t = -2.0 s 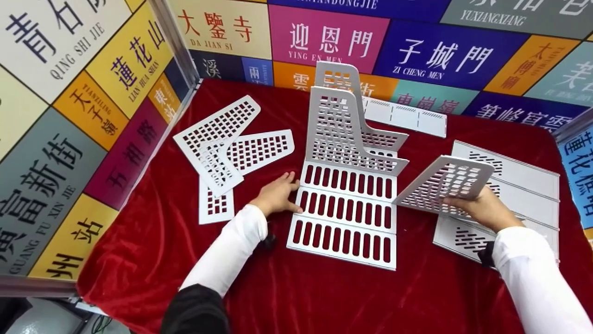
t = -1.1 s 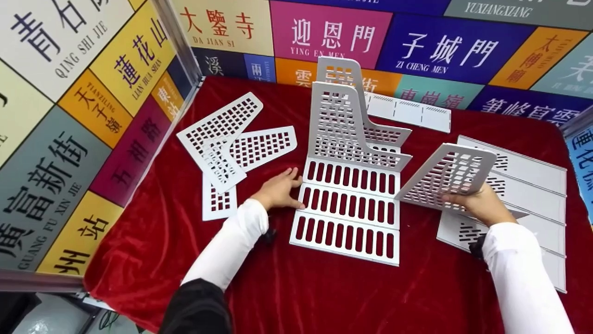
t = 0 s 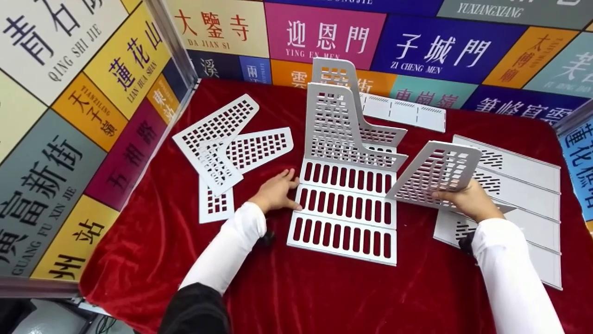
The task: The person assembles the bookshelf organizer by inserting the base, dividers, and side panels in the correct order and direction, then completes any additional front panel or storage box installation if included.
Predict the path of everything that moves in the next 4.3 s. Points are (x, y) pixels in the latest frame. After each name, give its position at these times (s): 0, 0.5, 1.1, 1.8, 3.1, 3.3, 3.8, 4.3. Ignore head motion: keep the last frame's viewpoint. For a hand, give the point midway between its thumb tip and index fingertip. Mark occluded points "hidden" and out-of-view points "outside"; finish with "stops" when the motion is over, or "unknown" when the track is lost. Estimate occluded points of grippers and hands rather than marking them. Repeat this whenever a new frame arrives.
white perforated L-shaped divider: (438, 177) (426, 176) (401, 172) (382, 166) (382, 164) (381, 166) (361, 163) (345, 160)
right hand: (436, 184) (423, 182) (398, 180) (384, 175) (384, 173) (381, 173) (366, 170) (351, 168)

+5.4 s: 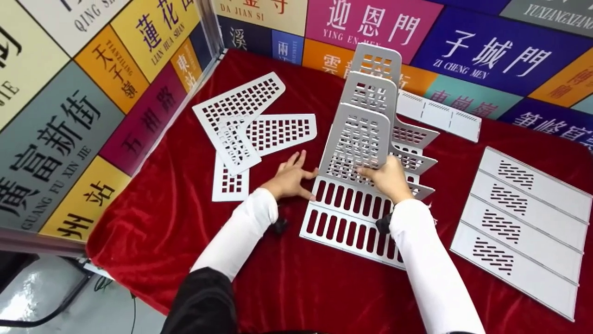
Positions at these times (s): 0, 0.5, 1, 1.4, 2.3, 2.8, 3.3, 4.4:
white perforated L-shaped divider: (359, 148) (358, 153) (361, 153) (367, 146) (395, 159) stops
white perforated L-shaped divider: (232, 112) (232, 112) (232, 112) (232, 112) (229, 111) (225, 117) (206, 112) (343, 127)
white slotted organizer base with upright panels: (361, 187) (361, 187) (361, 187) (368, 176) (374, 183) stops
left hand: (324, 181) (324, 180) (325, 181) (322, 183) (237, 140) (223, 138) (216, 131) (306, 162)
right hand: (363, 160) (363, 163) (366, 163) (375, 153) (406, 154) (400, 163) (404, 164) (351, 155)

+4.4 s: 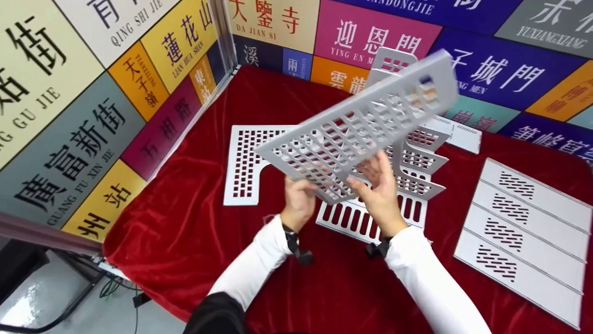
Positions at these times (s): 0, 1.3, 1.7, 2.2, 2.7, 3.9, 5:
white perforated L-shaped divider: (352, 135) (496, 221) (488, 222) (476, 217) (446, 211) (438, 205) (433, 205)
left hand: (318, 167) (335, 188) (334, 189) unknown
right hand: (360, 160) (491, 232) (487, 234) (473, 229) (450, 223) (443, 220) (438, 219)

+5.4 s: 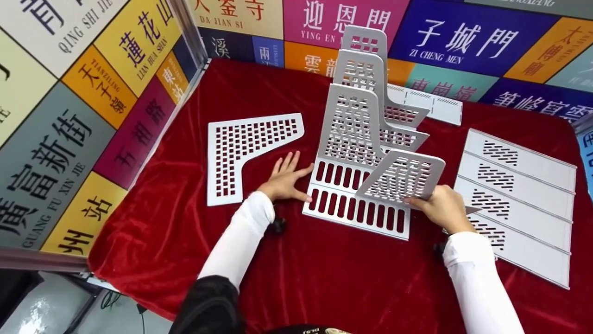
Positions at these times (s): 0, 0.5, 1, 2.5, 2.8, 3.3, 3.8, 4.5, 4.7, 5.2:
white perforated L-shaped divider: (404, 181) (397, 178) (391, 177) (372, 171) (366, 170) (364, 170) (361, 169) (355, 169) stops
right hand: (413, 194) (408, 193) (401, 191) (382, 185) (378, 184) (377, 184) (375, 184) (371, 184) stops

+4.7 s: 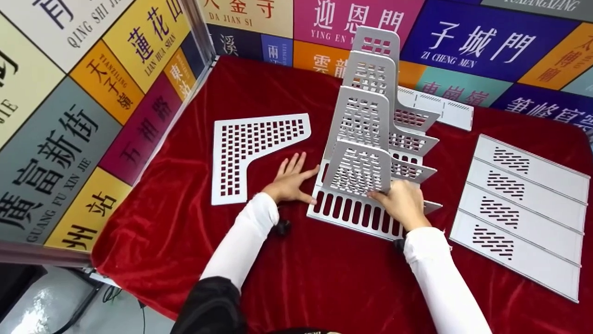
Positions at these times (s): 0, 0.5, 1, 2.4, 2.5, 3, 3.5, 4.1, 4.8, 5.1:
right hand: (376, 189) (376, 189) (373, 188) (369, 187) (368, 187) (370, 184) (364, 199) (340, 221) stops

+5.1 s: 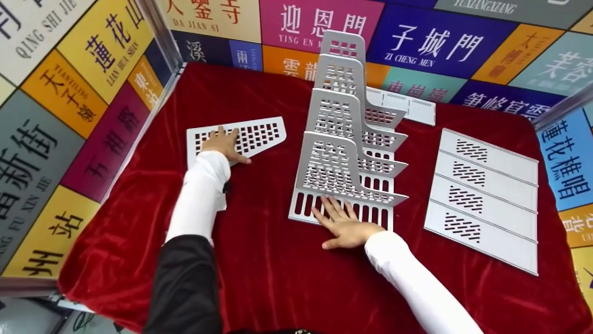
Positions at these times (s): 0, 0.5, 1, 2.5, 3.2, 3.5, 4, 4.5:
white perforated L-shaped side panel: (221, 147) (220, 149) (219, 147) (228, 137) (243, 145) (273, 156) (302, 163) (335, 182)
left hand: (249, 141) (249, 141) (252, 139) (216, 122) (232, 138) (251, 146) (283, 161) (318, 178)
right hand: (322, 221) (322, 221) (322, 222) (314, 207) (309, 195) (333, 199) (344, 201) (343, 193)

